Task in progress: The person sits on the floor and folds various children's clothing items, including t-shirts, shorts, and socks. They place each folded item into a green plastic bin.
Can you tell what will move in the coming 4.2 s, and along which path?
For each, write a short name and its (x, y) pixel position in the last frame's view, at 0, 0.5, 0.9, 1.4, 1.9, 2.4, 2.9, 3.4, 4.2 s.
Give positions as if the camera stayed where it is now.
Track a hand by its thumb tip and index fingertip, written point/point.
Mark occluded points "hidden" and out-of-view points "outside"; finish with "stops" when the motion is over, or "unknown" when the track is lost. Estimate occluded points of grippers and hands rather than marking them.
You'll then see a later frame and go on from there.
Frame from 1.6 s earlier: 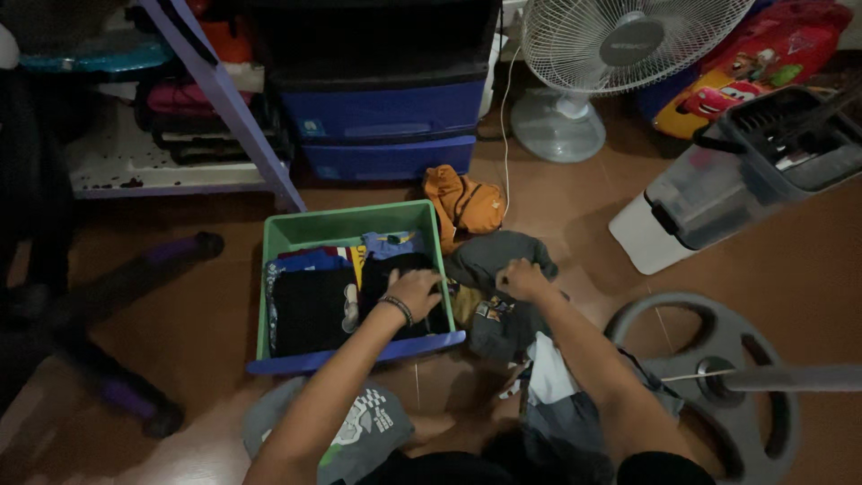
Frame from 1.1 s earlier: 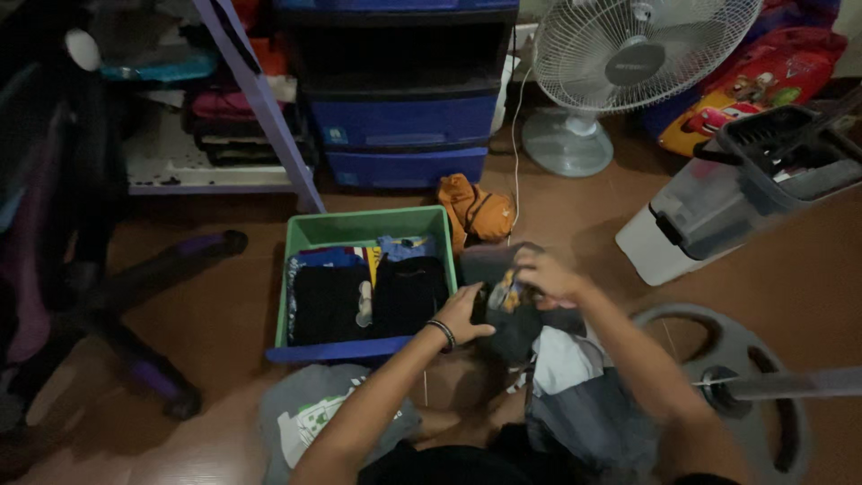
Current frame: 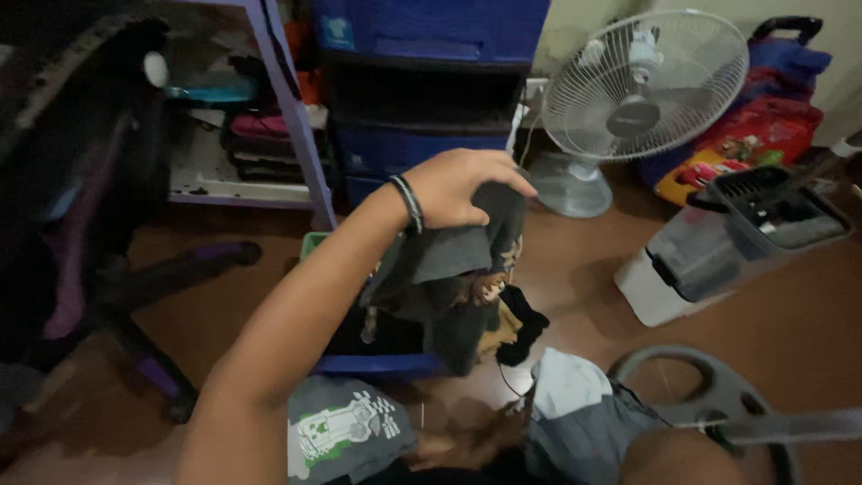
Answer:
dark gray cartoon hoodie: (455, 269) (493, 275) (538, 291) (476, 244) (490, 186) (471, 204) (467, 187) (469, 194) (446, 217)
left hand: (481, 219)/(529, 195) (538, 192)/(599, 210) (396, 248)/(412, 233) (434, 205)/(448, 137) (394, 116)/(381, 101) (386, 98)/(411, 49) (301, 138)/(398, 61) (374, 127)/(401, 46) (309, 110)/(383, 95)
right hand: outside (553, 232)/(558, 162) (584, 135)/(554, 142) (577, 150)/(562, 131) (594, 92)/(598, 74) (605, 82)/(603, 65) (607, 96)/(602, 71) (597, 105)/(598, 95) (598, 142)/(591, 134)

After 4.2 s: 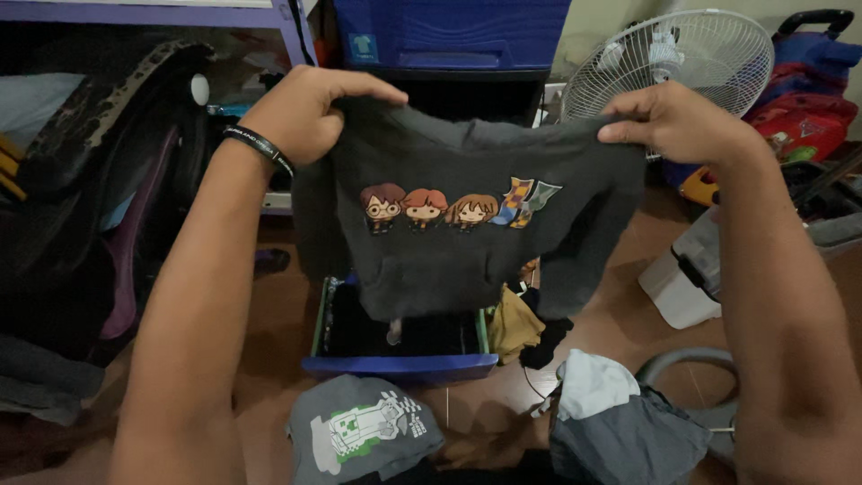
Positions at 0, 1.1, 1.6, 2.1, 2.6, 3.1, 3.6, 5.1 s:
dark gray cartoon hoodie: (458, 213) (450, 182) (445, 240) (433, 268) (386, 177) (388, 218) (383, 220) (430, 279)
left hand: (324, 119)/(393, 100) (293, 108)/(359, 80) (362, 159)/(384, 102) (464, 163)/(457, 156) (336, 44)/(341, 34) (394, 60)/(381, 67) (314, 61)/(335, 19) (270, 235)/(313, 192)
right hand: (604, 133)/(598, 126) (597, 125)/(605, 100) (531, 145)/(528, 128) (505, 247)/(492, 207) (601, 270)/(574, 239) (456, 308)/(445, 294) (519, 281)/(480, 280) (556, 212)/(575, 170)

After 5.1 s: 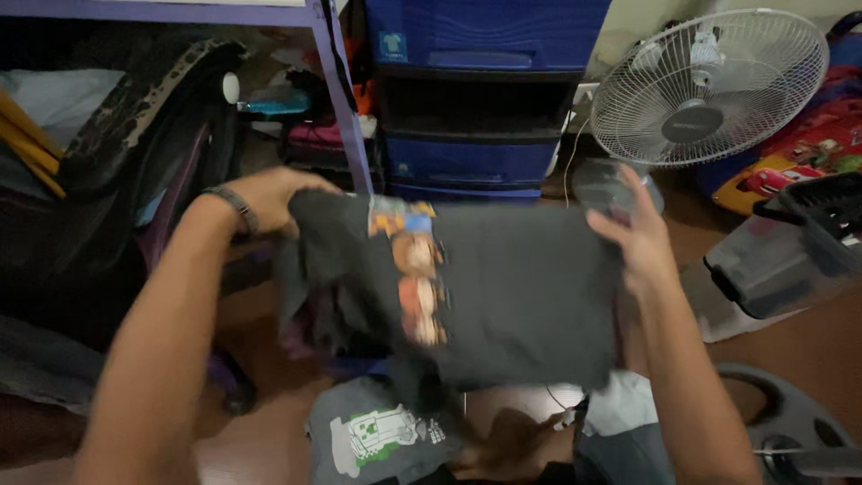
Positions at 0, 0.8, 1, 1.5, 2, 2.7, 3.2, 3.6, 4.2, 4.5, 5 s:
dark gray cartoon hoodie: (458, 290) (434, 331) (429, 333) (418, 333) (414, 330) (434, 332) (437, 333) (444, 329) (423, 358) (423, 357) (443, 349)
left hand: (296, 239)/(340, 196) (339, 405)/(370, 375) (339, 423)/(360, 392) (398, 377)/(400, 353) (353, 351)/(385, 363) (360, 369)/(369, 372) (386, 305)/(367, 286) (379, 293)/(368, 288) (376, 401)/(382, 384) (385, 402)/(378, 371) (385, 377)/(381, 365)
right hand: (593, 223)/(615, 179) (549, 365)/(540, 349) (561, 366)/(550, 352) (413, 308)/(414, 312) (433, 253)/(424, 237) (545, 314)/(536, 312) (507, 297)/(501, 276) (529, 284)/(529, 281) (470, 315)/(472, 306) (418, 300)/(424, 302) (506, 300)/(501, 280)

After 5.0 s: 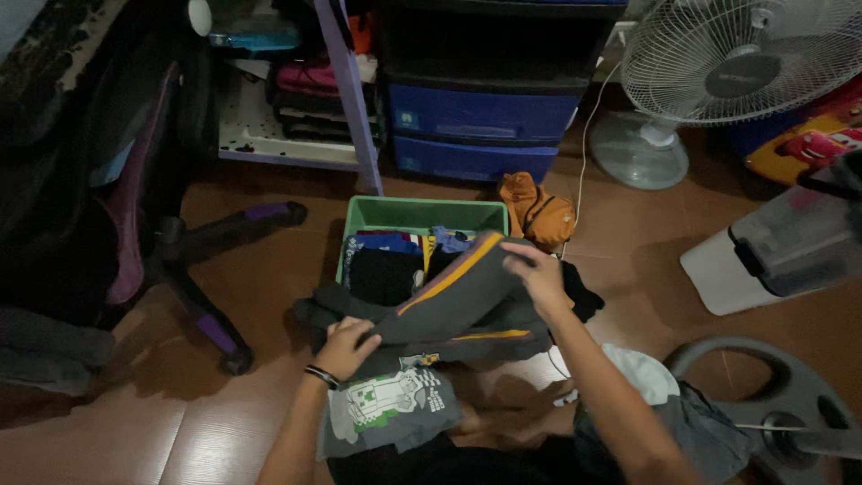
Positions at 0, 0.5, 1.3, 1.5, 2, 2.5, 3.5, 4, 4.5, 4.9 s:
dark gray cartoon hoodie: (438, 313) (431, 328) (419, 325) (414, 320) (414, 305) (444, 303) (467, 312) (478, 310) (435, 317) (425, 313)
left hand: (377, 339)/(373, 327) (337, 321)/(345, 297) (307, 309)/(316, 313) (284, 311)/(298, 315) (254, 317)/(263, 308) (296, 308)/(310, 301) (351, 306)/(328, 264) (489, 351)/(469, 311) (492, 367)/(484, 346) (412, 402)/(417, 402)
right hand: (506, 264)/(502, 241) (523, 304)/(541, 289) (520, 295)/(523, 305) (526, 294)/(521, 297) (558, 258)/(556, 249) (584, 259)/(592, 252) (563, 277)/(563, 268) (560, 274)/(558, 266) (388, 336)/(403, 303) (416, 363)/(395, 313)

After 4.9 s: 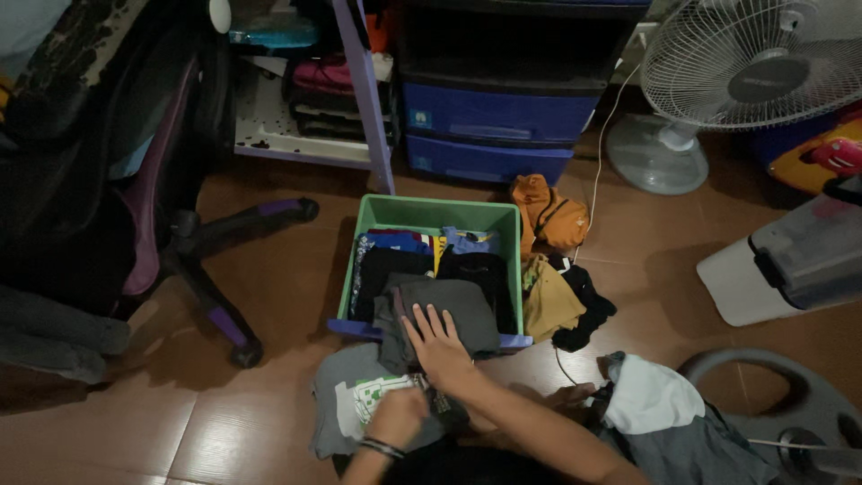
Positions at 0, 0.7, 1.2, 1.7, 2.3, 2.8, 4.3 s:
dark gray cartoon hoodie: (438, 318) (479, 279) (483, 282) (482, 278) (489, 282) (487, 280) (491, 298)
mustard yellow printed t-shirt: (550, 299) (550, 299) (550, 299) (550, 299) (550, 299) (550, 299) (635, 263)
left hand: (420, 407)/(426, 408) (427, 302)/(407, 275) (444, 264)/(435, 252) (468, 262)/(452, 263) (489, 270)/(489, 241) (485, 276)/(481, 248) (542, 275)/(539, 258)
right hand: (426, 368)/(408, 316) (518, 260)/(519, 253) (511, 250)/(506, 255) (490, 285)/(508, 247) (492, 274)/(498, 246) (487, 282)/(497, 259) (653, 256)/(638, 235)

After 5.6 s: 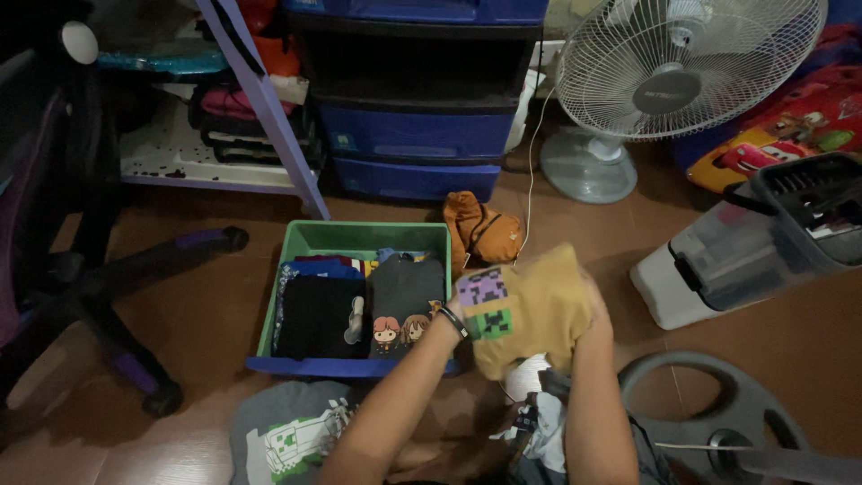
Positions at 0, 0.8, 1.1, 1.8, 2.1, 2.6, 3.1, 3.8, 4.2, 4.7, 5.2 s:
mustard yellow printed t-shirt: (528, 313) (534, 283) (501, 263) (490, 280) (488, 273) (510, 306) (468, 277) (546, 356) (418, 336) (348, 324) (336, 296)
left hand: (491, 270)/(504, 271) (462, 236)/(485, 231) (402, 201)/(401, 195) (357, 221)/(361, 186) (391, 243)/(398, 217) (395, 246)/(399, 212) (336, 205)/(347, 191) (357, 283)/(352, 274) (384, 265)/(404, 260) (319, 267)/(302, 229) (301, 238)/(303, 194)
right hand: (562, 261)/(543, 265) (572, 260)/(559, 251) (610, 251)/(605, 240) (639, 245)/(636, 220) (649, 245)/(648, 219) (679, 262)/(682, 239) (634, 269)/(638, 241) (586, 285)/(565, 286) (420, 274)/(386, 266) (464, 273)/(442, 264) (428, 231)/(418, 210)

